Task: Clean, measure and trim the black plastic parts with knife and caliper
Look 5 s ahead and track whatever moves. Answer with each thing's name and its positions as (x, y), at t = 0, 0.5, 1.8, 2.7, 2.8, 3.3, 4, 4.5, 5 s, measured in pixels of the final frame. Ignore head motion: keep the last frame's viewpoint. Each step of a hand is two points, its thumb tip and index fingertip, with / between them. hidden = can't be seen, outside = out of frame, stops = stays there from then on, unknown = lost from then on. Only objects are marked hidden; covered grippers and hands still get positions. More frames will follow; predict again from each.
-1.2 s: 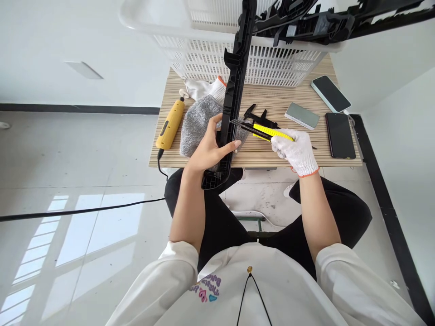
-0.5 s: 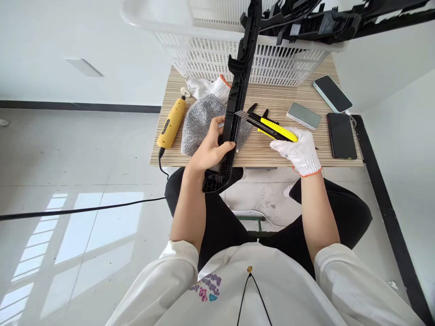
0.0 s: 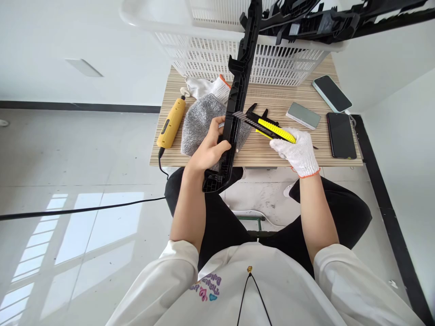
yellow and black utility knife: (267, 127) (265, 130) (266, 128) (264, 131) (262, 134) (262, 134) (262, 135) (263, 133) (265, 129)
left hand: (230, 146)/(232, 121) (237, 145)/(231, 120) (235, 137)/(230, 119) (233, 139)/(230, 122) (233, 139)/(230, 122) (235, 138)/(230, 120) stops

